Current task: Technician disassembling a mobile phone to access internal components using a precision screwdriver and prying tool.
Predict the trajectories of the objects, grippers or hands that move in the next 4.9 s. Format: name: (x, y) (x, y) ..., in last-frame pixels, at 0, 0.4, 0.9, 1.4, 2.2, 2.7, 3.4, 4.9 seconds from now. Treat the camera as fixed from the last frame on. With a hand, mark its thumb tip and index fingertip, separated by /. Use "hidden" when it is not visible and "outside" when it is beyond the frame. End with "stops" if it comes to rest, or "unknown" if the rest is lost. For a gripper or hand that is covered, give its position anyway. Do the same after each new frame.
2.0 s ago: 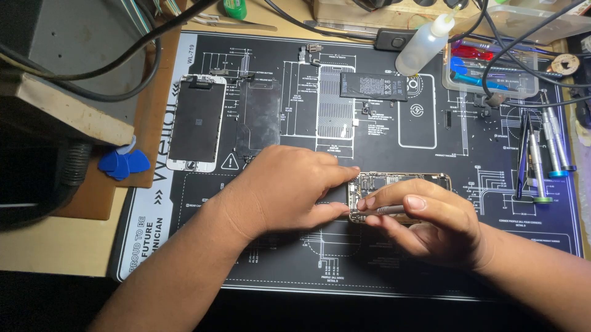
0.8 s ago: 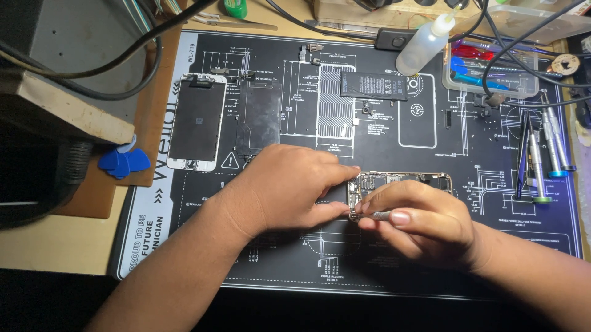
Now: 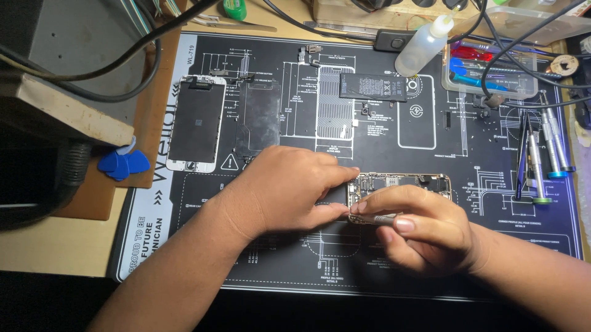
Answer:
silver precision screwdriver with red cap: (380, 219) (383, 216) (401, 206) (431, 199) (423, 195) (415, 195) (408, 204) (381, 209)
left hand: (344, 208)/(352, 175) (342, 208)/(351, 176) (345, 210)/(355, 205) (336, 177)/(333, 179) (294, 124)/(291, 133) (295, 125)/(296, 130) (347, 223)/(356, 179) (349, 215)/(351, 183)
right hand: (387, 233)/(399, 224) (371, 223)/(404, 214) (386, 216)/(434, 199) (407, 209)/(479, 199) (399, 208)/(464, 193) (393, 205)/(452, 186) (392, 212)/(441, 196) (373, 216)/(399, 210)

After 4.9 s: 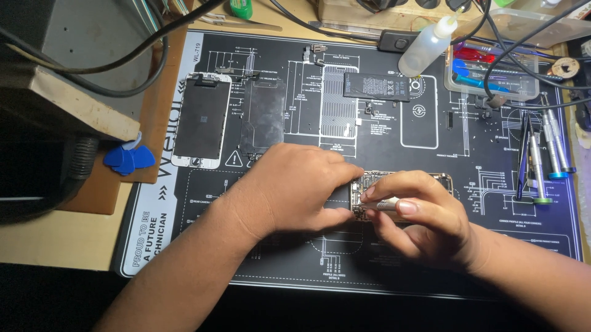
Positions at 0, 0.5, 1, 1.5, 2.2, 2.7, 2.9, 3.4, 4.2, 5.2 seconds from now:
silver precision screwdriver with red cap: (384, 205) (383, 203) (388, 200) (397, 195) (422, 187) (437, 183) (439, 182) (437, 181) (441, 175) (421, 163)
left hand: (352, 212)/(353, 181) (352, 213)/(351, 184) (350, 212)/(348, 188) (349, 209)/(357, 181) (349, 196)/(345, 196) (303, 110)/(295, 116) (305, 112)/(301, 115) (304, 117)/(311, 111) (323, 133)/(329, 126) (345, 190)/(324, 193)
right hand: (376, 212)/(403, 205) (370, 218)/(408, 199) (376, 219)/(413, 194) (386, 209)/(420, 187) (399, 202)/(457, 180) (410, 202)/(476, 183) (410, 200)/(476, 182) (411, 197)/(473, 181) (424, 183)/(447, 156) (444, 172)/(425, 149)

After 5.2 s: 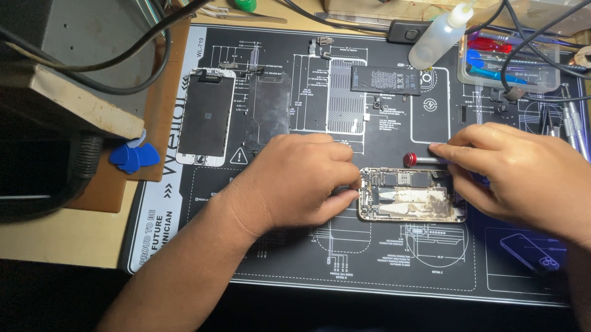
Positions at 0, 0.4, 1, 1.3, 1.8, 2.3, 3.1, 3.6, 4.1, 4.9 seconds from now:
small metal phone bracket: hidden hidden hidden hidden hidden hidden (368, 205) (310, 98) hidden hidden
left hand: (352, 189)/(330, 192) (349, 197)/(346, 197) (364, 209)/(338, 211) (360, 210)/(342, 210) (359, 210)/(360, 210) (355, 206)/(360, 211) (355, 203)/(354, 208) (303, 103)/(303, 99) (306, 111)/(309, 111) (340, 153)/(340, 141)
right hand: (456, 169)/(435, 146) (434, 176)/(428, 157) (379, 225)/(385, 215) (379, 225)/(385, 216) (379, 225)/(386, 216) (379, 225)/(386, 216) (379, 225)/(386, 216) (379, 225)/(386, 217) (379, 225)/(385, 216) (387, 219)/(385, 215)

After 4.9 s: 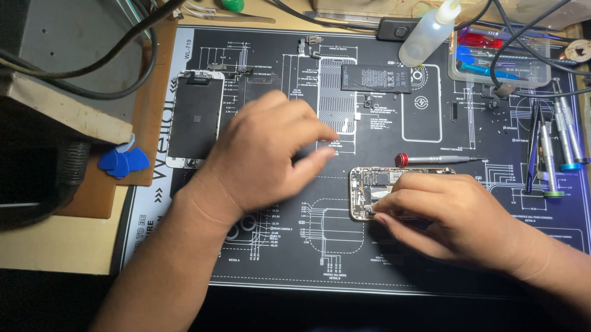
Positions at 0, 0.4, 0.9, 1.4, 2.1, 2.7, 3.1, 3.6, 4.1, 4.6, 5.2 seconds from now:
silver precision screwdriver with red cap: (434, 160) (434, 160) (434, 160) (424, 158) (451, 185) (411, 206) (398, 210) (385, 223) (382, 214) (385, 215) (399, 205)
left hand: (332, 153)/(331, 140) (353, 228)/(358, 174) (356, 221)/(353, 164) (356, 220)/(353, 168) (330, 210)/(306, 205) (330, 212)/(312, 203) (332, 212)/(312, 204) (330, 213)/(313, 204) (332, 213)/(313, 206) (331, 213)/(314, 206) (329, 211)/(322, 203)
right hand: (380, 218)/(378, 214) (392, 205)/(389, 182) (451, 154)/(441, 135) (429, 166)/(436, 157) (423, 199)/(488, 141) (397, 216)/(441, 200) (393, 215)/(426, 205) (381, 228)/(397, 228) (375, 224)/(406, 214) (375, 232)/(411, 212) (391, 216)/(429, 198)

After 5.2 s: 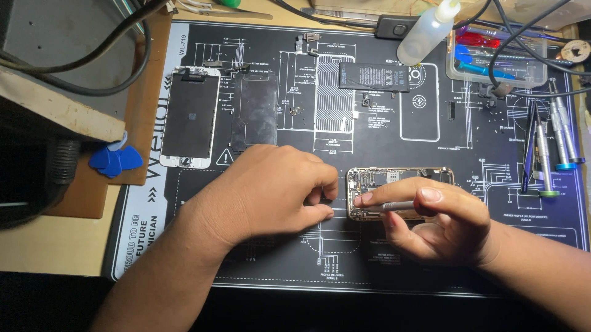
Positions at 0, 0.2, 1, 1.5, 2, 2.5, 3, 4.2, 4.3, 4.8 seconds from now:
silver precision screwdriver with red cap: (397, 206) (411, 205) (406, 201) (399, 200) (414, 201) (428, 201) (424, 199) (415, 200) stops
left hand: (326, 212)/(319, 203) (332, 209)/(328, 200) (336, 183)/(327, 186) (336, 183)/(327, 185) (330, 157)/(328, 157) (288, 114)/(293, 110) (294, 118)/(295, 118) (288, 111)/(272, 123) (296, 112)/(269, 124) (293, 126)/(293, 119)
right hand: (388, 216)/(427, 198) (392, 213)/(431, 183) (387, 209)/(436, 194) (383, 210)/(427, 193) (393, 207)/(433, 180) (407, 206)/(471, 184) (402, 204)/(458, 180) (397, 206)/(452, 183) stops

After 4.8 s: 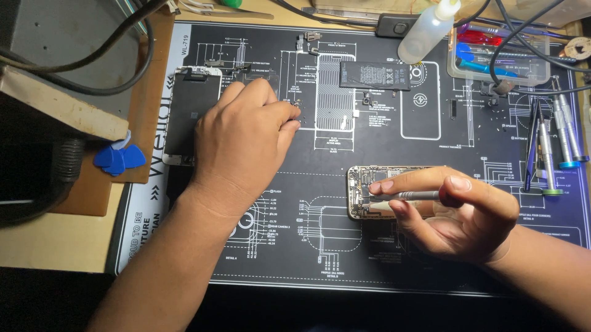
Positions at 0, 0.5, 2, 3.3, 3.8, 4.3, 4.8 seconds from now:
silver precision screwdriver with red cap: (416, 196) (416, 197) (415, 195) (415, 196) (434, 189) (459, 185) (394, 196)
left hand: (294, 124)/(294, 117) (298, 115)/(290, 123) (284, 99)/(281, 104) (293, 109)/(292, 108) (321, 148)/(320, 141) (354, 228)/(358, 165) (360, 223)/(333, 178)
right hand: (398, 204)/(454, 182) (397, 204)/(451, 179) (398, 205)/(451, 181) (397, 204)/(449, 177) (414, 194)/(489, 181) (430, 192)/(509, 182) (385, 199)/(389, 187)

